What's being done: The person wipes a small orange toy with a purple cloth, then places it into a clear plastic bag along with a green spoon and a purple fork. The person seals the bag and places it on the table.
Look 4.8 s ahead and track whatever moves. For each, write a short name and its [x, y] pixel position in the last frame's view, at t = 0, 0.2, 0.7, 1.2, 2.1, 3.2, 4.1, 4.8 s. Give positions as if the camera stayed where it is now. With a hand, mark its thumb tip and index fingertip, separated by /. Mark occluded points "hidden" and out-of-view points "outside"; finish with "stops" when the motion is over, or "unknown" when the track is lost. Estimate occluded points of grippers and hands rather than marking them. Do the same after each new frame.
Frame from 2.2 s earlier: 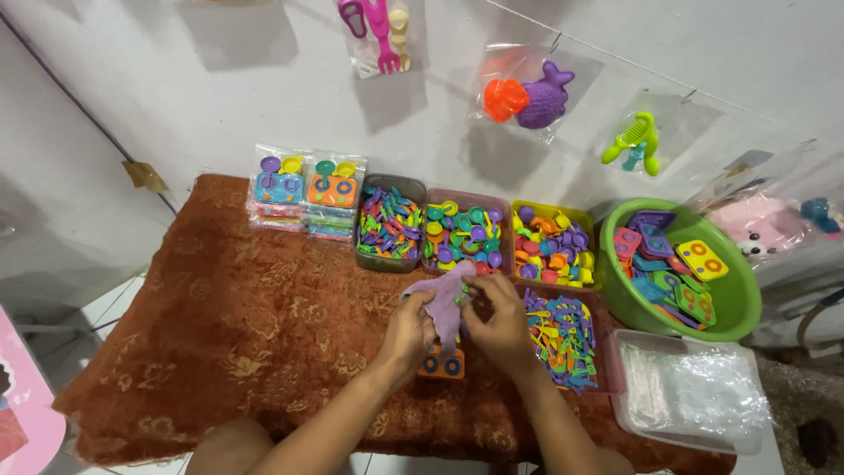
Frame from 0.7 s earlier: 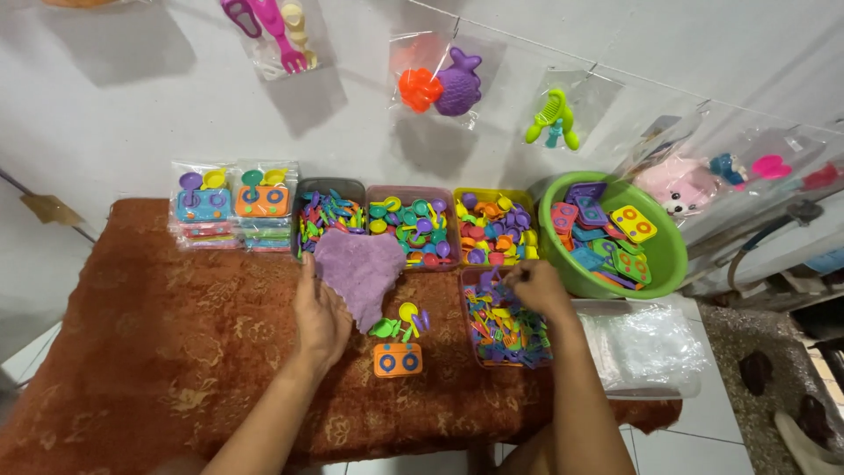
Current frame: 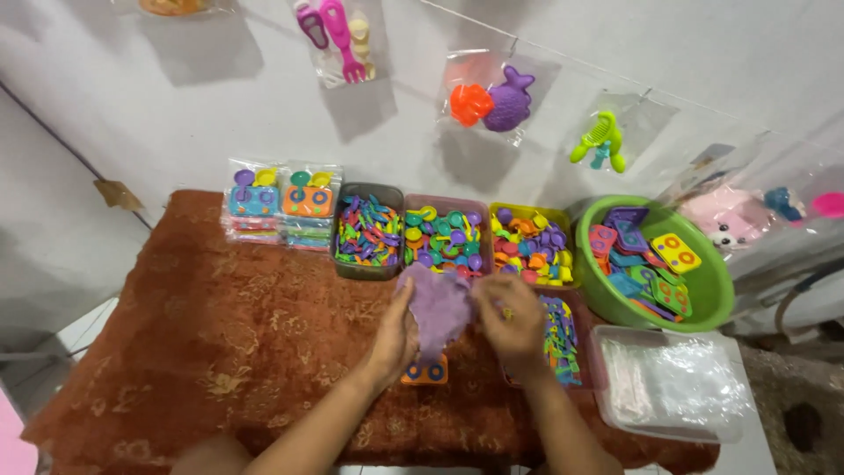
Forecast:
purple toy spoon and fork: [460, 282] [428, 283] [428, 288] [415, 289] [428, 301] [427, 285] [435, 283] [416, 280]
left hand: [410, 273]/[421, 274] [421, 290]/[435, 287] [416, 295]/[420, 287] [436, 305]/[422, 286] [435, 307]/[432, 310] [422, 297]/[423, 299] [412, 278]/[419, 281] [415, 286]/[409, 280]
right hand: [473, 291]/[473, 293] [433, 316]/[432, 311] [464, 286]/[465, 274] [473, 302]/[467, 284] [446, 289]/[448, 287] [444, 298]/[442, 294] [433, 305]/[444, 299] [445, 295]/[456, 268]

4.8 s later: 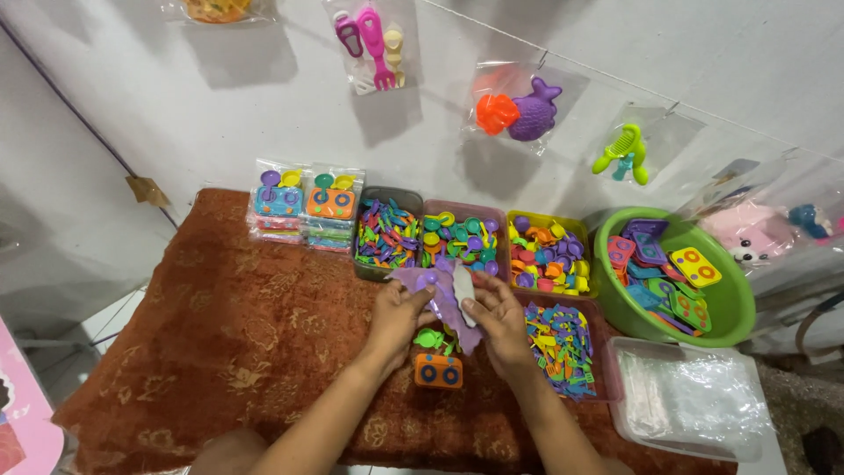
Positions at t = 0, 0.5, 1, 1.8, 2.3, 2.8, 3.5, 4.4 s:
purple and white cloth: [446, 298] [446, 286] [445, 292] [447, 291] [462, 287] [456, 294] [454, 297] [460, 304]
purple toy spoon and fork: [434, 284] [435, 277] [444, 286] [448, 279] [458, 277] [453, 284] [453, 290] hidden
left hand: [433, 290]/[427, 283] [427, 287]/[428, 287] [433, 296]/[421, 316] [443, 293]/[441, 301] [400, 273]/[427, 272] [452, 312]/[443, 292] [451, 318]/[445, 297] [459, 295]/[444, 314]
right hand: [463, 300]/[474, 273] [492, 282]/[478, 284] [458, 311]/[463, 291] [448, 315]/[456, 299] [468, 306]/[473, 293] [459, 317]/[462, 297] [466, 318]/[465, 316] [465, 309]/[471, 299]

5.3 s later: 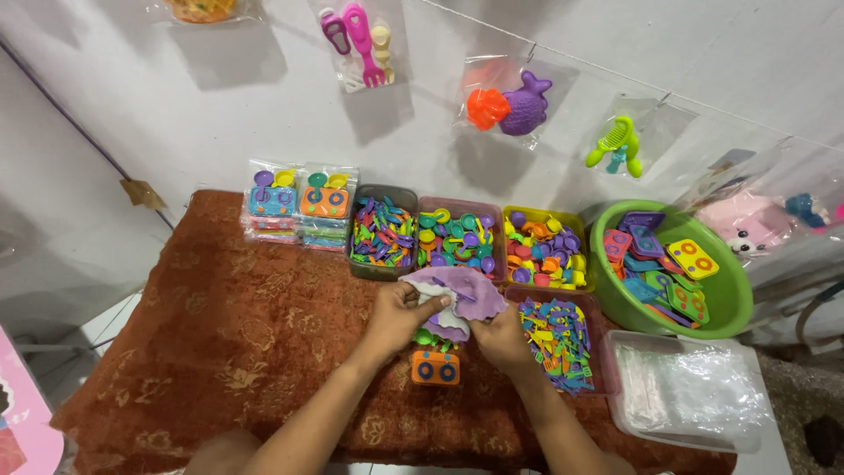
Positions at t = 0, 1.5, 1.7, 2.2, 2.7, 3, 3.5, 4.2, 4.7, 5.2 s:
purple and white cloth: [456, 297] [454, 306] [451, 311] [451, 315] [452, 315] [453, 309] [455, 297] [452, 298] [456, 295] [455, 286]
left hand: [457, 297]/[434, 309] [446, 305]/[445, 289] [451, 307]/[446, 290] [445, 307]/[444, 296] [443, 303]/[445, 296] [449, 310]/[445, 292] [447, 307]/[442, 288] [444, 301]/[441, 289] [444, 303]/[445, 291] [446, 311]/[437, 286]
right hand: [455, 316]/[460, 294] [454, 317]/[460, 307] [452, 318]/[458, 304] [454, 315]/[461, 299] [452, 309]/[459, 299] [449, 310]/[460, 293] [459, 310]/[464, 292] [444, 309]/[457, 317] [451, 307]/[458, 302] [446, 312]/[449, 304]

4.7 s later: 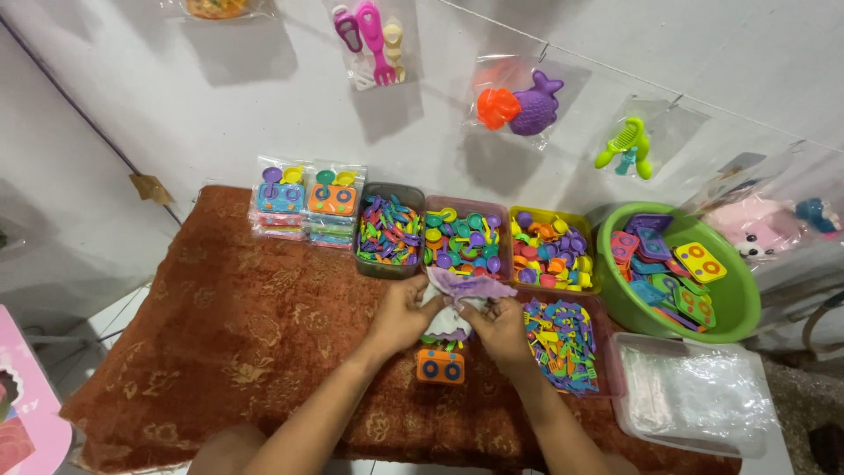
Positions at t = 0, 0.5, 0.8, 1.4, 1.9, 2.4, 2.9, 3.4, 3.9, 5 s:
purple and white cloth: [462, 294] [460, 285] [457, 284] [455, 287] [451, 288] [446, 292] [414, 260] [404, 290] [367, 320] [355, 305]
purple toy spoon and fork: [467, 284] [462, 280] [457, 277] [454, 280] [451, 283] [464, 285] [471, 311] [468, 326] [476, 324] [476, 324]
left hand: [449, 302]/[450, 290] [451, 310]/[442, 285] [449, 307]/[442, 287] [449, 302]/[445, 296] [434, 274]/[438, 287] [441, 287]/[444, 294] [381, 240]/[394, 253] [395, 270]/[389, 290] [370, 314]/[349, 304] [351, 302]/[329, 299]
right hand: [456, 306]/[463, 302] [451, 311]/[454, 303] [455, 307]/[459, 306] [455, 304]/[459, 304] [465, 315]/[476, 282] [478, 290]/[473, 287] [482, 308]/[489, 303] [476, 338]/[480, 338] [647, 364]/[648, 359] [647, 375]/[651, 370]

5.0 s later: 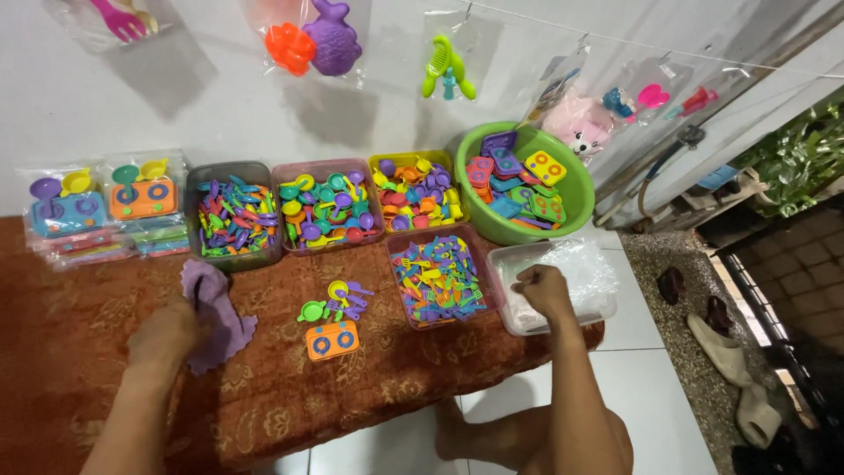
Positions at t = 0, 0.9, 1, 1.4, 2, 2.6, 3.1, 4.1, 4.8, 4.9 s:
purple and white cloth: [215, 317] [182, 299] [157, 294] [130, 301] [218, 314] [249, 322] [216, 351] [90, 420] [190, 329] [208, 321]
clear plastic bag: [541, 280] [383, 281] [318, 304] [164, 404] [95, 418] [152, 393] [135, 409] [156, 386] [102, 418] [97, 415]
left hand: [206, 315]/[180, 320] [178, 305]/[155, 311] [153, 300]/[129, 308] [106, 310]/[99, 305] [184, 353]/[190, 342] [148, 441]/[129, 414] [120, 451]/[116, 443] outside/[55, 469] outside/[48, 461] outside
right hand: [517, 289]/[520, 284] [355, 294]/[368, 313] [295, 345]/[299, 350] [158, 420]/[169, 391] [230, 321]/[220, 321] [236, 326]/[252, 336] [217, 361]/[235, 364] [52, 470]/[57, 455] [200, 353]/[205, 324] [228, 320]/[229, 321]

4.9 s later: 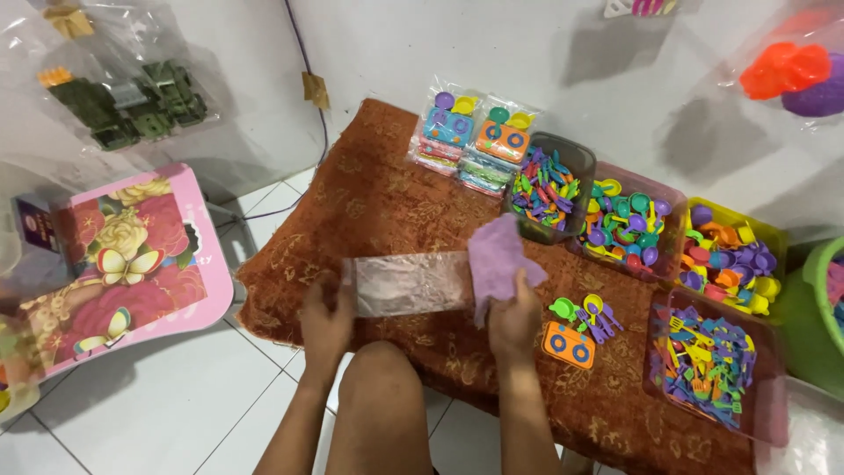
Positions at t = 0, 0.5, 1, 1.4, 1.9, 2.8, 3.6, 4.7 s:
purple and white cloth: [501, 263] [559, 253] [461, 277] [449, 254] [500, 213] [408, 273] [457, 265] [506, 301]
clear plastic bag: [409, 284] [421, 273] [452, 246] [439, 259] [442, 253] [464, 275] [424, 286] [568, 269]
left hand: [347, 286]/[340, 282] [460, 335]/[467, 292] [427, 337]/[435, 311] [411, 346]/[427, 313] [417, 329]/[425, 311] [366, 282]/[379, 285] [382, 284]/[387, 281] [649, 422]/[640, 354]
right hand: [522, 274]/[512, 272] [577, 267]/[568, 260] [443, 299]/[439, 275] [447, 272]/[427, 246] [505, 229]/[510, 211] [400, 311]/[373, 273] [452, 291]/[439, 262] [620, 314]/[615, 294]

